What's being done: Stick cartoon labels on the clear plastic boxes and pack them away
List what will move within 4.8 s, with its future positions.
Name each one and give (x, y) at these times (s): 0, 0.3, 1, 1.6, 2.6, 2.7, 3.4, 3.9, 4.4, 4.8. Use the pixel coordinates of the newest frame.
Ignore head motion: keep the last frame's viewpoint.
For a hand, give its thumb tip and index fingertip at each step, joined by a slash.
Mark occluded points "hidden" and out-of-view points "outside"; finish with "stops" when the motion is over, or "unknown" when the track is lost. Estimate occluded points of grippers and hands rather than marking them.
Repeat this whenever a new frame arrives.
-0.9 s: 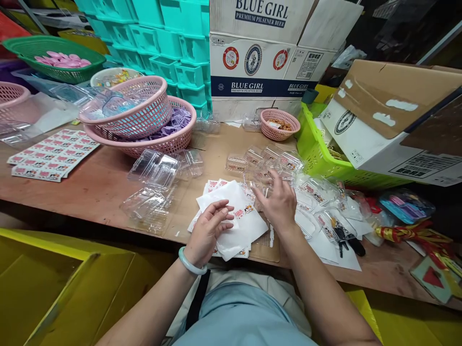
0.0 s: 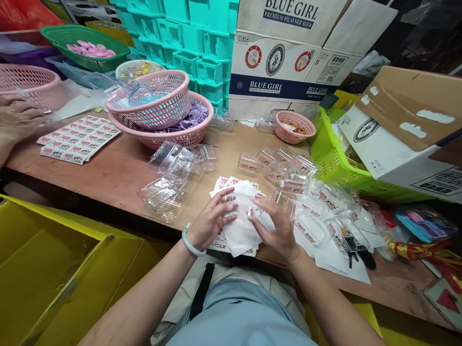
clear plastic box: (242, 205) (244, 208) (245, 209) (246, 208) (251, 212) (251, 214) (249, 210) stops
cartoon label: (258, 202) (256, 206) (254, 211) (253, 209) (256, 212) (253, 216) (250, 214) stops
left hand: (233, 206)/(233, 189) (235, 217)/(235, 197) (236, 219)/(237, 198) (239, 214)/(238, 198) (247, 221)/(241, 204) (247, 220)/(241, 205) (241, 216)/(236, 203) (245, 213)/(239, 202) stops
right hand: (256, 217)/(256, 206) (256, 207)/(256, 213) (251, 210)/(253, 219) (250, 208)/(254, 219) (255, 210)/(258, 198) (260, 205)/(257, 198) (265, 201)/(255, 196) (269, 202)/(257, 197) (265, 215)/(259, 201) (264, 222)/(259, 203)

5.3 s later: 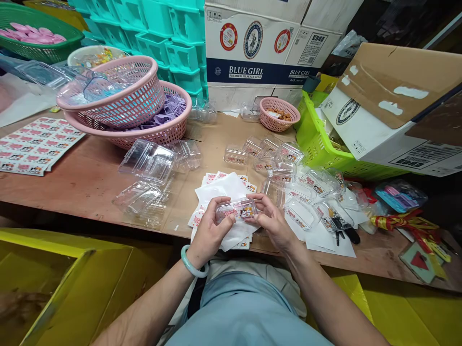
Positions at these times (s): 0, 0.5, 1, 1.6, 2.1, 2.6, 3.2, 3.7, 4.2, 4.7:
clear plastic box: (236, 210) (233, 204) (234, 202) (235, 196) (238, 197) (236, 197) (232, 195) (231, 199) (231, 200) (239, 201)
cartoon label: (240, 211) (236, 206) (238, 204) (242, 200) (245, 199) (244, 199) (242, 198) (239, 204) (238, 203) (246, 200)
left hand: (235, 214)/(231, 202) (234, 210)/(228, 198) (233, 208)/(227, 195) (238, 205)/(226, 191) (244, 211)/(229, 191) (239, 206)/(226, 191) (238, 203)/(226, 192) (237, 202)/(227, 192) (237, 203)/(228, 192) (236, 203)/(231, 189)
right hand: (252, 218)/(248, 199) (252, 205)/(250, 192) (254, 208)/(251, 192) (254, 199)/(258, 185) (253, 195)/(252, 194) (249, 197)/(250, 199) (249, 197)/(254, 194) (246, 205)/(246, 208) (249, 193)/(250, 197) (239, 198)/(254, 180)

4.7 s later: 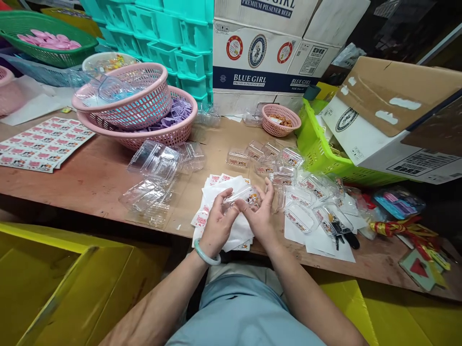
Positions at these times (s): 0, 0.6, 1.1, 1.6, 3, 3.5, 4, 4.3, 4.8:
clear plastic box: (243, 200) (285, 190) (280, 190) stops
white sticker backing sheet: (232, 213) (240, 212) (229, 207) (232, 203) (226, 201) (239, 210) (233, 189) stops
cartoon label: (248, 201) (288, 193) hidden hidden hidden hidden hidden hidden hidden
cartoon label: hidden (250, 206) (238, 203) (247, 196) (248, 206) (268, 192) (240, 198) (250, 187) (232, 147)
left hand: (239, 204)/(233, 191) (231, 205)/(227, 191) (212, 190)/(209, 190) (226, 201)/(228, 191) (234, 205)/(238, 199) (229, 207)/(232, 198) (240, 199)/(248, 199) (246, 190)/(250, 193) (233, 150)/(236, 153)
right hand: (242, 199)/(256, 182) (286, 201)/(294, 182) (277, 208)/(287, 195) (250, 201)/(258, 185) (245, 209)/(246, 202) (274, 190)/(271, 189) (242, 211)/(238, 196) (261, 188)/(255, 189) (230, 140)/(230, 130)

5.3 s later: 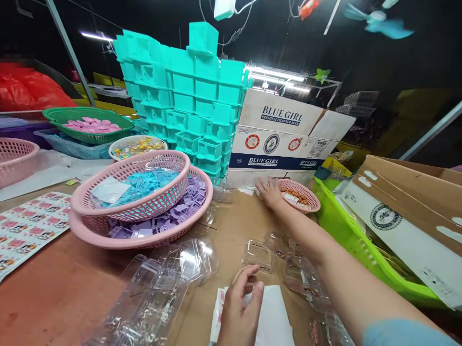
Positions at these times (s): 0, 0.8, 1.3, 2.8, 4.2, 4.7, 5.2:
clear plastic box: (263, 190) (273, 287) hidden outside outside outside outside
cartoon label: (274, 275) (282, 273) outside outside outside outside outside
left hand: (260, 279)/(258, 267) (269, 341)/(254, 279) unknown
right hand: (261, 196)/(255, 184) (292, 327)/(271, 244) outside/(308, 315) outside outside outside outside

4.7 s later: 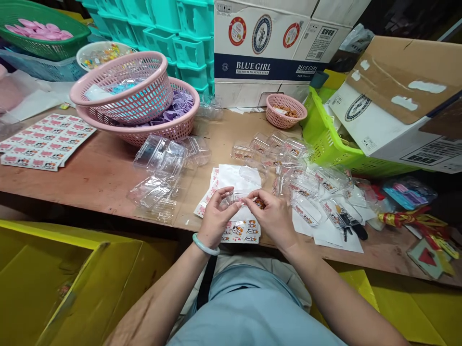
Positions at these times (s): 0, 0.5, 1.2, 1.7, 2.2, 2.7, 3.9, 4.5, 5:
clear plastic box: (240, 202) (259, 208) (284, 175) hidden hidden hidden hidden hidden hidden
white sticker backing sheet: (240, 185) (240, 185) (240, 185) (256, 184) (354, 224) (341, 226) (320, 222) stops
sheet of cartoon stickers: (208, 198) (208, 198) (208, 198) (208, 198) (208, 198) (208, 198) (239, 191) stops
cartoon label: (249, 202) (259, 212) hidden hidden hidden hidden hidden hidden hidden
clear labelled clamshell box: (308, 211) (308, 211) (308, 211) (308, 211) (337, 210) hidden (328, 218) stops
left hand: (239, 202)/(231, 189) (253, 209)/(247, 194) (234, 191)/(224, 168) (249, 209)/(249, 199) (307, 253)/(335, 245) (346, 279)/(332, 232) (223, 204)/(214, 208) (222, 216)/(219, 226) (236, 219)/(234, 223)
right hand: (248, 197)/(252, 199) (270, 208)/(265, 195) (283, 178)/(285, 166) (271, 212)/(268, 198) (316, 221)/(327, 205) unknown

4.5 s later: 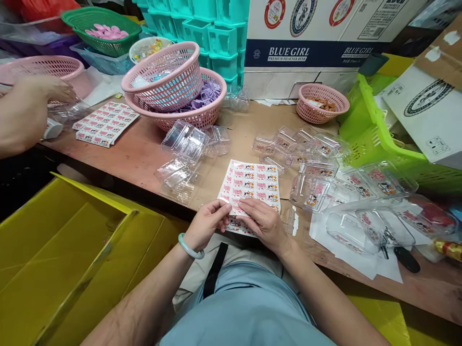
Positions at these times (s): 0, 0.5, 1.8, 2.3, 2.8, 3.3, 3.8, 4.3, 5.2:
clear plastic box: (273, 165) (273, 165) (273, 165) (273, 165) (273, 165) (273, 165) (241, 163) (251, 185) (256, 197)
cartoon label: (237, 208) (245, 209) (252, 211) (292, 192) (270, 189) (290, 141) (292, 159) (285, 165) (265, 198)
left hand: (234, 205)/(230, 214) (247, 210)/(245, 214) (256, 212)/(254, 221) (228, 222)/(224, 213) (262, 191)/(266, 189) (256, 178)/(253, 160) (233, 164)/(237, 163) (240, 187)/(242, 175) (243, 190)/(246, 183)
right hand: (241, 218)/(236, 207) (247, 217)/(245, 212) (257, 214)/(253, 212) (298, 196)/(296, 189) (274, 186)/(269, 182) (290, 149)/(292, 122) (264, 175)/(274, 167) (268, 177)/(276, 165) (261, 198)/(260, 191)

